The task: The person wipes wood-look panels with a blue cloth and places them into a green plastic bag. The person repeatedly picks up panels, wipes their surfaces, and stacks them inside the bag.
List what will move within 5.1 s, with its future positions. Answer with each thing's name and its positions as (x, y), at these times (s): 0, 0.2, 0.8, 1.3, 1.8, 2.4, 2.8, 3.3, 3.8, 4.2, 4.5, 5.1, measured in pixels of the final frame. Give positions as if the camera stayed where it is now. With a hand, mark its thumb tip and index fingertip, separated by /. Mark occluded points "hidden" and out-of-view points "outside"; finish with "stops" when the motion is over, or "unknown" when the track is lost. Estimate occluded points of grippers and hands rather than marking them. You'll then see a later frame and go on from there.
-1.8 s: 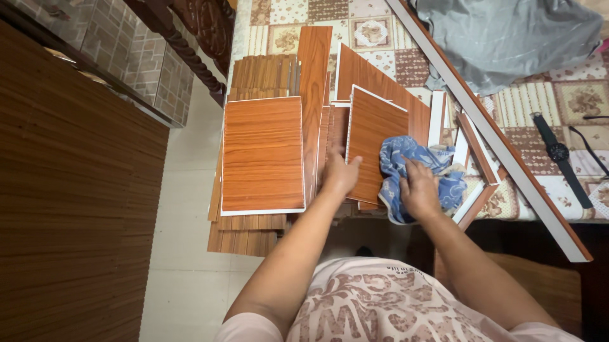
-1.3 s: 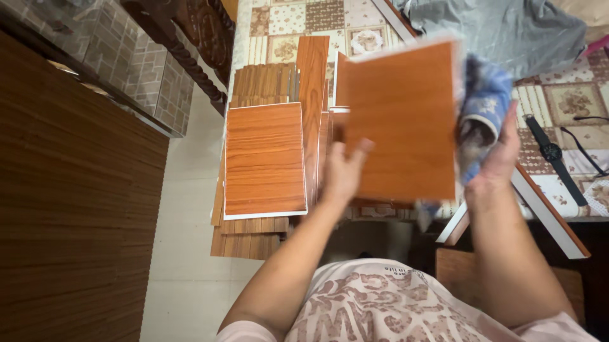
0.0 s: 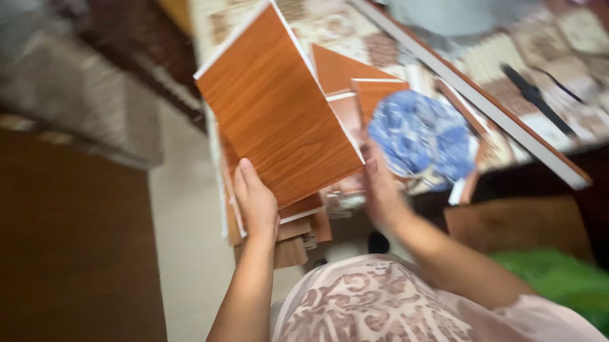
green plastic bag: (552, 280) (552, 280) (552, 280) outside outside outside outside outside (548, 325) stops
wood-look panel: (278, 109) (324, 109) outside outside outside outside hidden hidden hidden hidden hidden hidden
wood-look panel with white edge: (297, 207) (297, 207) (297, 207) (297, 207) (297, 207) (297, 207) (297, 207) (297, 207) (297, 207) (297, 207) (265, 169) (267, 165)
left hand: (245, 163)/(256, 156) (282, 154)/(299, 146) (465, 282)/(461, 251) outside (564, 327)/(608, 309) (575, 334)/outside (571, 326)/outside (583, 340)/outside (512, 259)/(528, 229) (364, 179)/(355, 144) (261, 180)/(215, 150) (271, 180)/(235, 147)
right hand: (383, 155)/(366, 131) (407, 202)/(387, 153) outside outside outside outside (587, 320)/(590, 321) outside (564, 307)/(577, 288) (435, 249)/(440, 231) (310, 210)/(322, 183) (306, 185)/(316, 179)

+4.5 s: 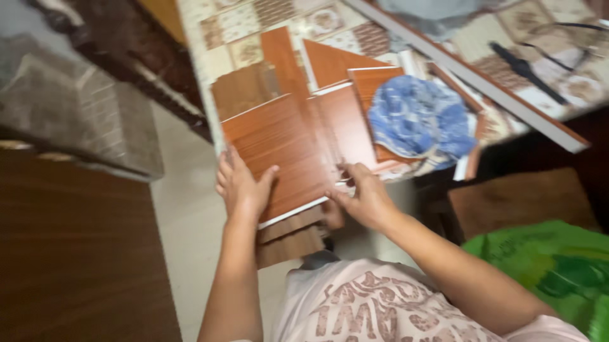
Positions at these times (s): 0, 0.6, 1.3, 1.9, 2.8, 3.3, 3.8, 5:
green plastic bag: (547, 271) (547, 271) (547, 271) (547, 271) outside outside outside (546, 278)
wood-look panel with white edge: (281, 159) (281, 156) (360, 156) outside outside hidden hidden hidden
left hand: (277, 170)/(230, 145) (287, 169)/(249, 141) (312, 90)/(300, 103) (589, 212)/(581, 189) outside outside outside (318, 173)/(284, 149)
right hand: (330, 193)/(338, 166) (321, 172)/(329, 166) (420, 183)/(414, 171) outside outside outside outside (398, 205)/(399, 180)

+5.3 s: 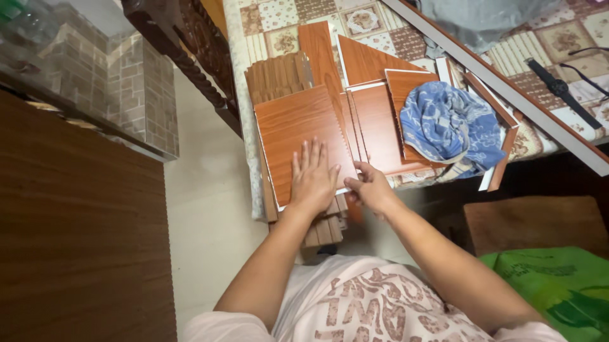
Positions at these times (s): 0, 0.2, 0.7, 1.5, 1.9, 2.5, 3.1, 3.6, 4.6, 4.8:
green plastic bag: (552, 290) (552, 290) (552, 290) (552, 290) outside outside outside outside (605, 309) (605, 309)
wood-look panel with white edge: (304, 145) (305, 146) (314, 154) outside outside outside hidden hidden hidden hidden
left hand: (339, 166)/(322, 141) (328, 141)/(307, 114) (295, 105)/(273, 84) (564, 205)/(546, 187) outside outside outside outside (375, 160)/(352, 135) (325, 155)/(278, 133)
right hand: (347, 181)/(351, 165) (348, 183)/(352, 170) (359, 185)/(357, 178) outside outside outside outside outside (566, 284)/(568, 262) (512, 250)/(513, 231)

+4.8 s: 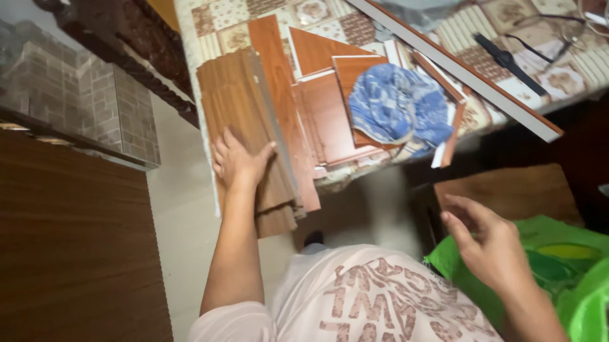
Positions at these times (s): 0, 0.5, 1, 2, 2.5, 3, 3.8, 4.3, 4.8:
blue patterned cloth: (398, 106) (396, 99) (405, 85) (349, 78) (410, 95) stops
green plastic bag: (552, 266) (552, 266) (552, 266) (552, 266) (552, 266) (552, 266) (541, 287) (539, 283) (526, 285)
narrow wood-look panel: (350, 81) (350, 81) (374, 100) (336, 105) (349, 112) (512, 214) outside outside outside
left hand: (275, 145)/(226, 127) (321, 134)/(299, 109) (374, 120)/(361, 110) (328, 121)/(330, 108) (296, 127)/(302, 124) (445, 161)/(451, 146) outside (591, 267)/outside (591, 277)/outside
right hand: (448, 217)/(451, 199) (374, 112)/(413, 80) (413, 95)/(418, 84) (365, 115)/(373, 91) (474, 48)/(434, 54) (581, 250)/(580, 226) outside outside outside

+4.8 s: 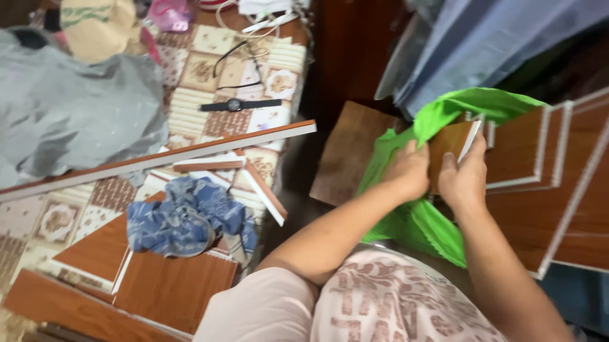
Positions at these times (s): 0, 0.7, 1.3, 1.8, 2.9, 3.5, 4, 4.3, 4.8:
blue patterned cloth: (188, 219) (188, 219) (188, 219) (188, 219) (180, 196) (162, 243) (167, 245) (157, 232) (176, 210)
green plastic bag: (414, 190) (414, 184) (420, 181) (403, 172) stops
narrow wood-look panel: (181, 280) (181, 280) (181, 280) (181, 280) (193, 247) (192, 266) (191, 266) (197, 263) (79, 280)
left hand: (421, 177)/(424, 142) (425, 179)/(428, 146) (427, 198)/(427, 156) (323, 196)/(298, 179) (187, 248)/(184, 253) (186, 272)/(180, 263) (191, 268)/(189, 262) (190, 265)/(192, 264) (105, 293)/(101, 292)
right hand: (449, 153)/(477, 127) (441, 148)/(453, 128) (426, 149)/(439, 118) (354, 194)/(347, 177) (210, 205)/(196, 193) (197, 266)/(171, 254) (207, 272)/(189, 257) (186, 253)/(168, 239) (187, 205)/(185, 190)

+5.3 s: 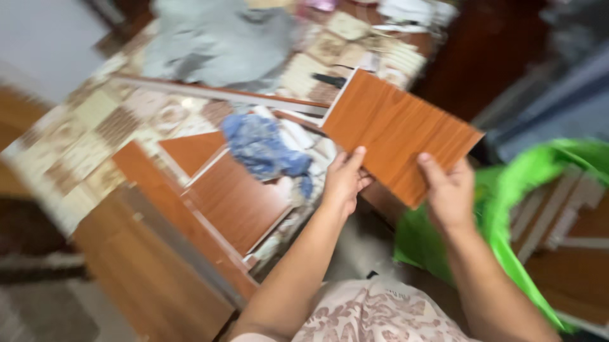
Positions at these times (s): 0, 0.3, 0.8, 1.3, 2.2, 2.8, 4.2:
blue patterned cloth: (263, 147) (263, 147) (263, 147) (263, 147) (263, 147) (263, 147) (244, 153)
green plastic bag: (495, 214) (495, 214) (474, 223) (474, 214) (471, 210) (476, 206) (476, 206)
narrow wood-look panel: (400, 136) outside outside (603, 223) hidden hidden hidden
wide wood-look panel: (238, 202) (238, 202) (238, 202) (238, 202) (238, 202) (238, 202) (223, 191)
left hand: (359, 150)/(358, 151) (467, 192)/(453, 167) (478, 217)/(492, 185) (475, 212)/(497, 181) (470, 215)/(495, 186) (390, 191)/(390, 167) (266, 213)/(227, 207)
right hand: (425, 154)/(428, 141) outside outside (565, 230)/outside (498, 191)/(506, 184) (421, 122)/(423, 108) (232, 192)/(226, 176)

